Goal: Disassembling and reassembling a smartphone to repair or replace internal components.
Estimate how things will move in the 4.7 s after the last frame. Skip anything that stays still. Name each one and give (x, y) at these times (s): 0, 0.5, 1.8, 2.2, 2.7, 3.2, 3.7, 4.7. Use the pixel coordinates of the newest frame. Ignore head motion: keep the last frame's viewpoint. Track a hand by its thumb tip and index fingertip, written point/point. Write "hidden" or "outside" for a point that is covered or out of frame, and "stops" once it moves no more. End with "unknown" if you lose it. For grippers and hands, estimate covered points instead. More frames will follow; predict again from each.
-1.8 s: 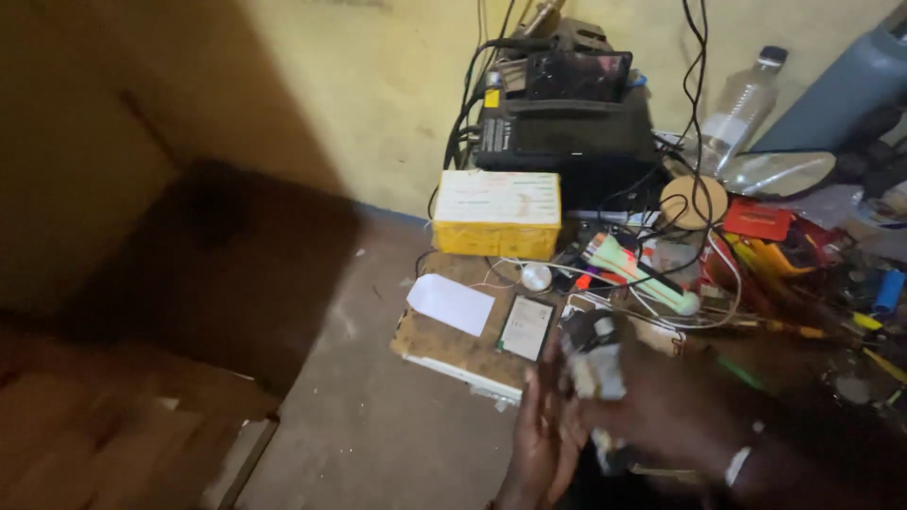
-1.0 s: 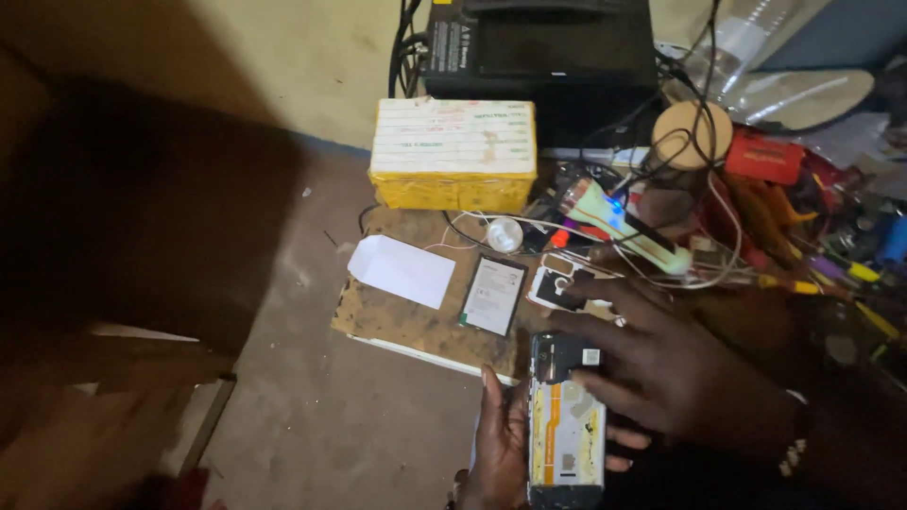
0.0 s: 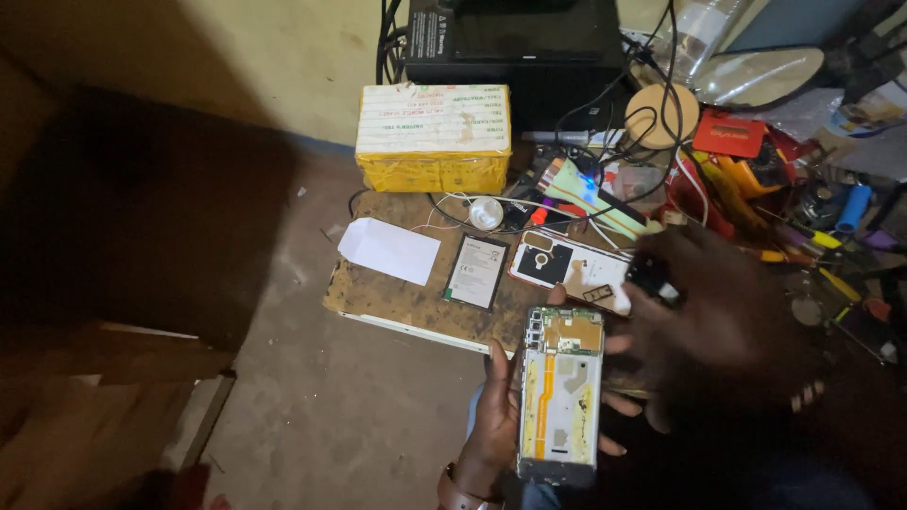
opened smartphone chassis with orange ribbon cable: (561, 395) (560, 399) (560, 396) (564, 395) (554, 393) (560, 375) (593, 346) (618, 410)
black plastic motherboard cover: (652, 280) hidden hidden (685, 298) stops
small green phone motherboard: (565, 330) (567, 336) (564, 338) (578, 362) (565, 387) (567, 369) (596, 336) (612, 401)
left hand: (492, 344)/(585, 311) (491, 349)/(566, 295) (508, 348)/(552, 290) (512, 346)/(581, 328) (526, 375)/(548, 292) (493, 351)/(547, 322) (511, 338)/(522, 316) (557, 367)/(574, 337)
right hand: (625, 298)/(634, 261) (643, 305)/(638, 257) (594, 355)/(598, 341) (591, 371)/(590, 361) (576, 427)/(579, 371) (584, 351)/(556, 344) (608, 320)/(591, 331) (599, 379)/(593, 392)

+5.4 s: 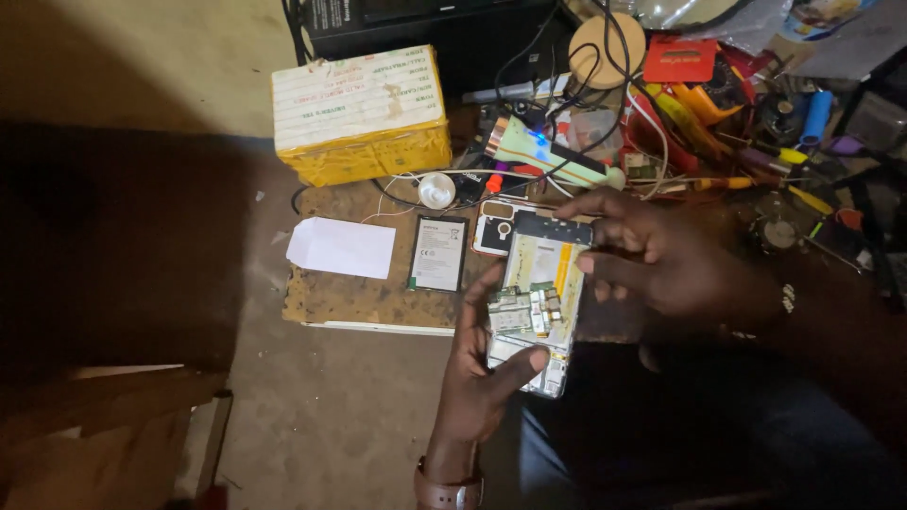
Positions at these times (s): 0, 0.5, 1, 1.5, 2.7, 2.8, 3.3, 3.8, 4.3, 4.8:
opened smartphone chassis with orange ribbon cable: (539, 303) (503, 286) (496, 288) (505, 281) (493, 280) stops
small green phone motherboard: (524, 310) (488, 304) (480, 303) (495, 310) (486, 328) (485, 328) (481, 329) stops
left hand: (541, 350)/(502, 279) (514, 327)/(481, 280) (507, 329)/(469, 282) (517, 329)/(485, 288) (505, 330)/(475, 310) (505, 330)/(475, 311) (500, 331)/(468, 314) stops
right hand: (582, 263)/(560, 221) (588, 273)/(608, 282) (559, 332)/(546, 325) (545, 322)/(539, 319) (521, 320)/(524, 320) (522, 319)/(524, 319) (517, 321)/(518, 317) stops

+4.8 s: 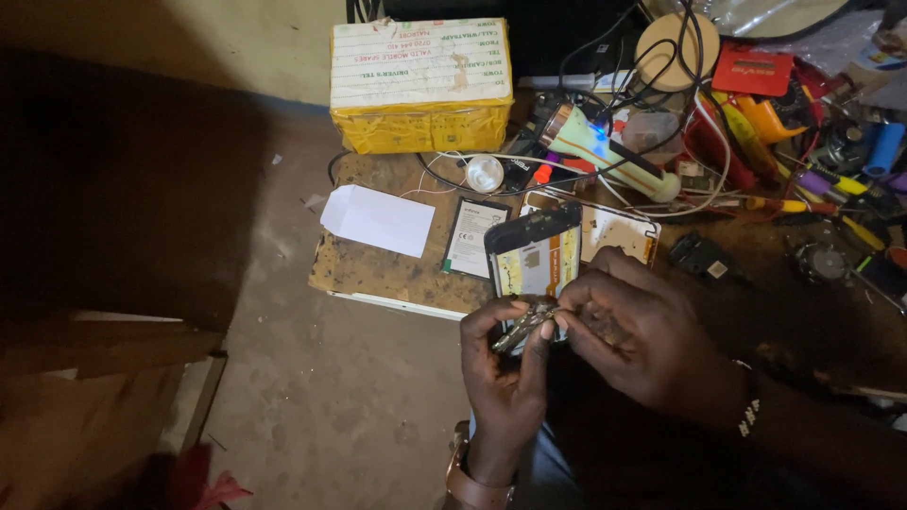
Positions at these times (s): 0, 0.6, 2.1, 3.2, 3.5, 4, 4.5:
left hand: (541, 329)/(517, 310) (540, 330)/(521, 313) (538, 331)/(519, 319) (523, 331)/(509, 306) (523, 330)/(511, 306) (521, 324)/(505, 295) (542, 332)/(514, 298)
right hand: (561, 322)/(566, 316) (559, 315)/(567, 313) (554, 317)/(563, 320) (551, 312)/(558, 308) (550, 311)/(563, 310) (552, 309)/(558, 307) (549, 319)/(535, 296)

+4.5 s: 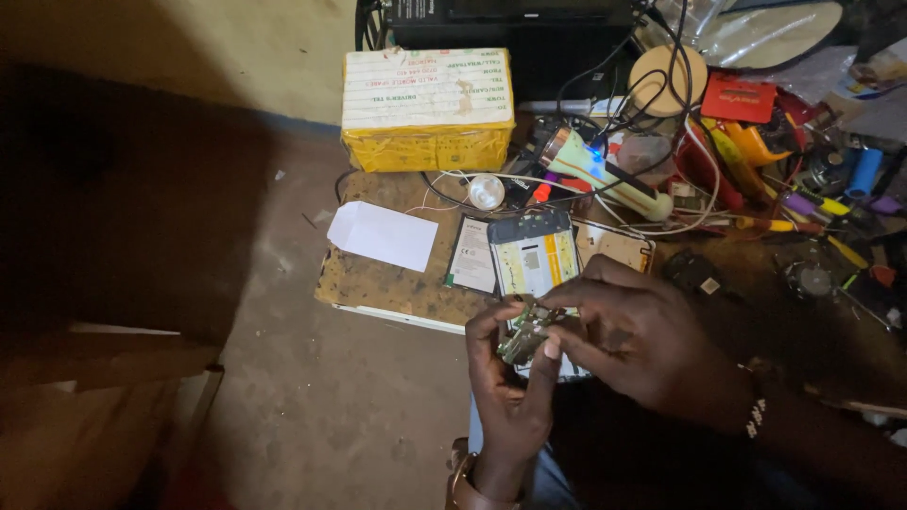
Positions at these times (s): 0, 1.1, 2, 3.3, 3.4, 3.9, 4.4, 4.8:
opened smartphone chassis with orange ribbon cable: (540, 289) (497, 278) (617, 391) (629, 384) (629, 384) (629, 385) (631, 382) (641, 371)
small green phone motherboard: (527, 333) (538, 330) (633, 329) (637, 313) (637, 313) (639, 314) (639, 313) (650, 298)
left hand: (545, 344)/(518, 311) (532, 344)/(489, 307) (578, 368)/(581, 365) (583, 388)/(592, 351) (588, 394)/(595, 351) (578, 389)/(589, 351) (584, 397)/(590, 346) (584, 424)/(594, 347)
right hand: (551, 331)/(538, 309) (564, 338)/(546, 330) (615, 332)/(597, 338) (616, 311)/(598, 319) (616, 311)/(598, 316) (618, 313)/(599, 318) (621, 311)/(599, 305) (634, 299)/(607, 288)

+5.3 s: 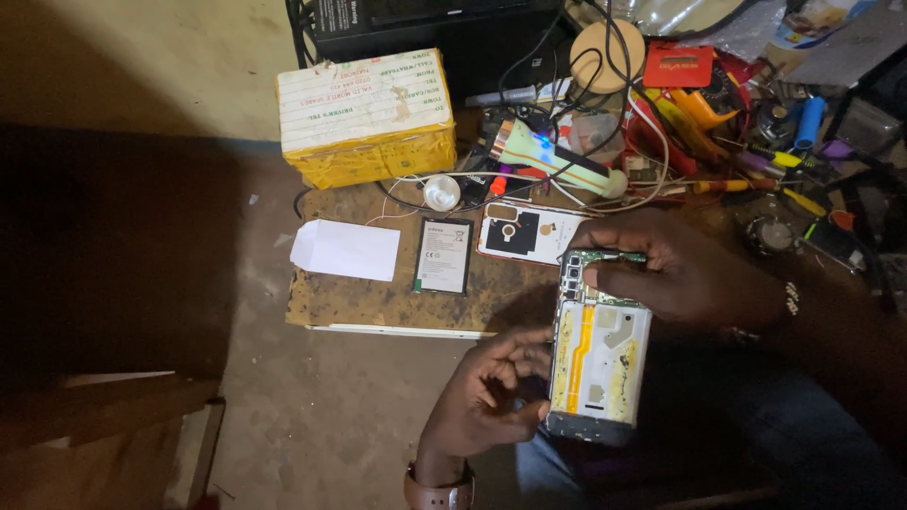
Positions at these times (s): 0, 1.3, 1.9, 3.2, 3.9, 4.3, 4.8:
opened smartphone chassis with orange ribbon cable: (599, 348) (591, 359) (587, 373) (584, 377) (576, 376) (545, 358) (542, 375)
small green phone motherboard: (599, 278) (591, 295) (582, 317) (579, 319) (575, 315) (538, 297) (533, 321)
left hand: (554, 410)/(557, 328) (556, 376)/(547, 365) (552, 361)/(543, 361) (545, 361)/(541, 359) (546, 355)/(543, 347) (518, 340)/(513, 333) (509, 332)/(517, 339)
right hand: (585, 277)/(560, 269) (569, 298)/(551, 303) (558, 318)/(555, 328) (555, 320)/(562, 327) (553, 319)/(542, 322) (564, 291)/(580, 320) (554, 309)/(572, 342)

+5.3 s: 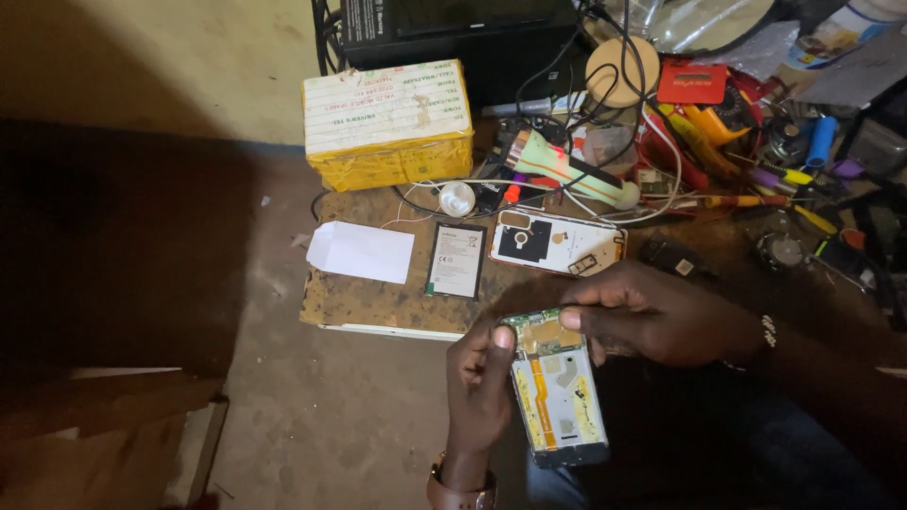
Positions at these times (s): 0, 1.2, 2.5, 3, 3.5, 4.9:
opened smartphone chassis with orange ribbon cable: (554, 388) (443, 349) (523, 370) (557, 387) (571, 401) (578, 389)
black plastic motherboard cover: (670, 258) hidden (668, 248) (622, 297) (554, 332) (574, 341)
small green phone motherboard: (541, 333) (404, 306) (501, 311) (547, 323) hidden hidden
left hand: (506, 334)/(533, 315) (365, 339)/(398, 268) (444, 331)/(507, 270) (479, 332)/(548, 273) (509, 343)/(546, 298) (544, 358)/(555, 284)
right hand: (563, 323)/(579, 355) (619, 248)/(601, 240) (661, 278)/(642, 219) (624, 323)/(604, 262) (570, 361)/(545, 307) (581, 333)/(579, 335)

